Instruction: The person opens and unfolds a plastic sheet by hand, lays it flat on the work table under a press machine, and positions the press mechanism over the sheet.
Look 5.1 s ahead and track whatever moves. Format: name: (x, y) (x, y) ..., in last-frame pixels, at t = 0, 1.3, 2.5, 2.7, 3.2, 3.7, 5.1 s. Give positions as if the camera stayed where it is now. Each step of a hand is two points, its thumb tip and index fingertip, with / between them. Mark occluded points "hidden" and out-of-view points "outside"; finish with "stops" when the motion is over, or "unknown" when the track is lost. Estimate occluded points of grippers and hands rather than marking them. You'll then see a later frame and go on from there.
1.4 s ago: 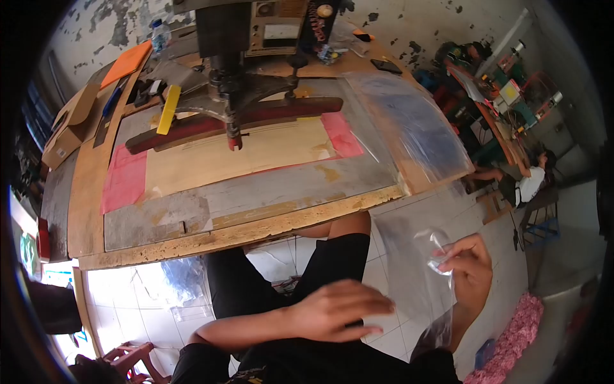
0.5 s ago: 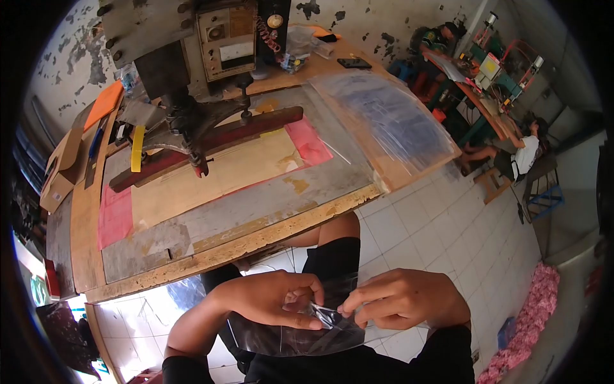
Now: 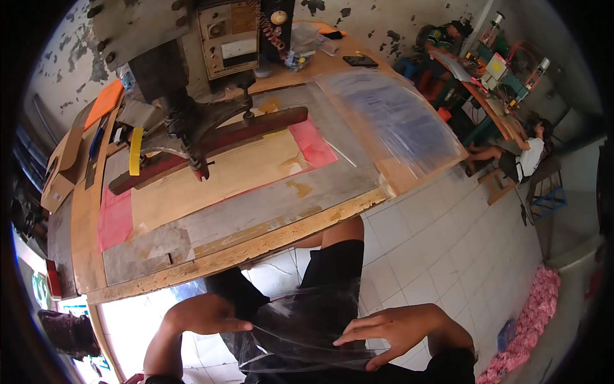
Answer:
clear plastic sheet: (302, 331) (286, 286) (261, 288) (261, 286) (265, 284) (295, 279) (267, 267)
left hand: (248, 329)/(224, 327) (261, 283)/(278, 287) (277, 300)/(283, 287) (277, 299)/(280, 285) (283, 302)/(277, 280) (253, 294)/(246, 281) (198, 237)/(192, 221)
right hand: (368, 368)/(334, 344) (332, 277)/(333, 279) (283, 293)/(278, 278) (285, 292)/(281, 277) (285, 284)/(281, 270) (325, 253)/(327, 250) (328, 189)/(325, 184)

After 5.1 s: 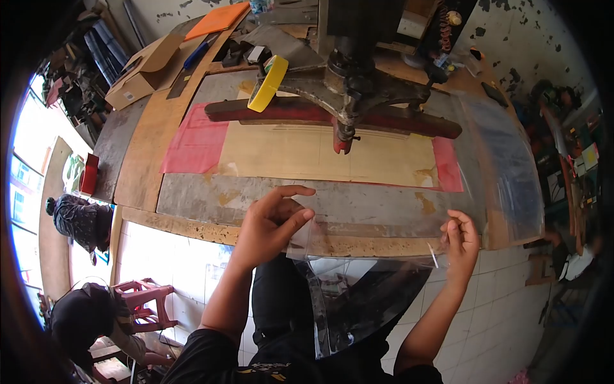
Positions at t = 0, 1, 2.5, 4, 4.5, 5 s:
clear plastic sheet: (366, 274) (361, 270) (369, 269) (344, 232) (347, 217) (345, 215)
left hand: (308, 213)/(306, 192) (314, 221)/(312, 197) (306, 209)/(310, 195) (274, 156)/(282, 146) (284, 172)/(284, 149) (290, 195)/(284, 150)
right hand: (452, 220)/(449, 213) (441, 233)/(446, 231) (450, 249)/(458, 250) (415, 158)/(411, 152) (417, 168)/(412, 158) (417, 179)/(415, 170)

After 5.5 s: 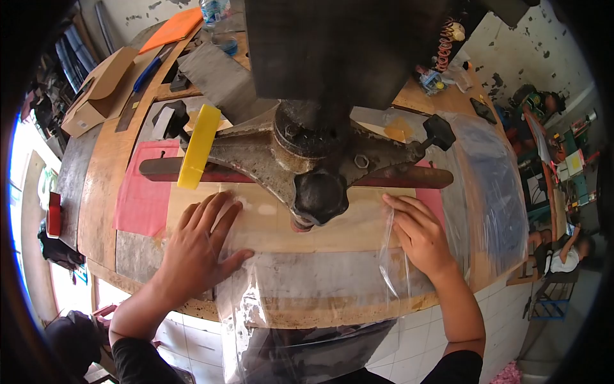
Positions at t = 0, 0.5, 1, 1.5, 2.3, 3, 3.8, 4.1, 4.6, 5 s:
left hand: (247, 255)/(233, 204) (246, 255)/(234, 203) (250, 256)/(234, 204) (250, 257)/(234, 205) (252, 257)/(235, 205) (249, 256)/(234, 208) (248, 256)/(232, 208) (244, 258)/(235, 213) (172, 275)/(169, 259) (171, 271)/(166, 257)
right hand: (395, 223)/(393, 215) (396, 222)/(394, 212) (398, 219)/(395, 213) (400, 220)/(396, 213) (400, 220)/(397, 213) (398, 220)/(393, 212) (397, 221)/(393, 212) (396, 223)/(394, 212) (434, 268)/(433, 253) (443, 266)/(437, 262)

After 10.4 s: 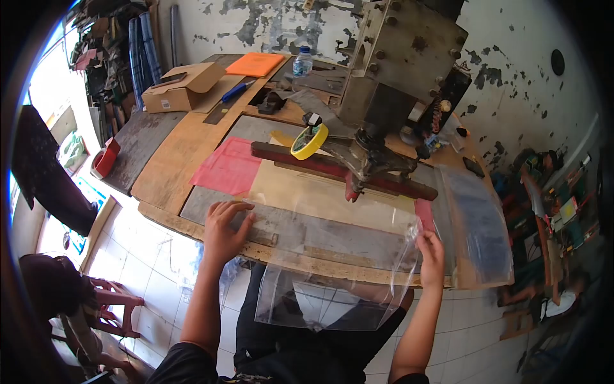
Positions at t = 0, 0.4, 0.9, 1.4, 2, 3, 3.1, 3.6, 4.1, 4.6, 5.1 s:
clear plastic sheet: (334, 261) (353, 273) (339, 269) (336, 263) (337, 261) (338, 263) (339, 263) (325, 289) (319, 305) (316, 299) (314, 296)
left hand: (250, 216)/(249, 208) (304, 227)/(300, 211) (286, 216)/(289, 217) (286, 219)/(287, 207) (286, 219)/(283, 205) (367, 282)/(362, 273) (368, 285)/(364, 276) (342, 317)/(341, 308) (318, 315)/(322, 327) (336, 313)/(346, 281) (288, 292)/(307, 259)
right hand: (419, 236)/(415, 236) (433, 255)/(430, 252) (416, 249)/(416, 244) (416, 247)/(418, 238) (414, 247)/(416, 237) (407, 257)/(406, 248) (408, 259)/(408, 249) (377, 291)/(386, 282) (365, 308)/(376, 296) (358, 314)/(371, 295) (376, 330)/(376, 304)

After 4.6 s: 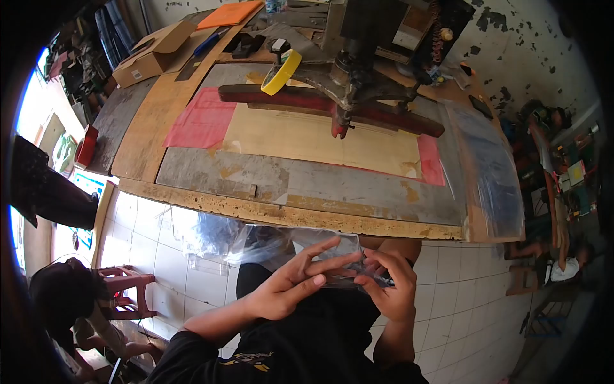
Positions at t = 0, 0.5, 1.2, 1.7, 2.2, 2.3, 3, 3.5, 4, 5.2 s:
clear plastic sheet: (307, 257) (305, 254) (302, 245) (307, 247) (321, 243) (321, 241) (321, 244) (338, 255) (351, 288) (342, 272)
left hand: (324, 280)/(336, 237) (260, 258)/(283, 214) (241, 252)/(271, 203) (312, 288)/(316, 209) (322, 269)/(334, 253) (332, 260)/(338, 249) (321, 239)/(324, 232) (351, 265)/(362, 253) (356, 262)/(363, 252) (343, 260)/(349, 255)
right hand: (354, 277)/(368, 253) (377, 295)/(377, 262) (380, 292)/(410, 242) (344, 281)/(363, 242) (356, 283)/(374, 245) (353, 288)/(375, 244) (353, 295)/(367, 267) (361, 282)/(377, 239) (367, 262)/(373, 249) (367, 263)/(373, 243)

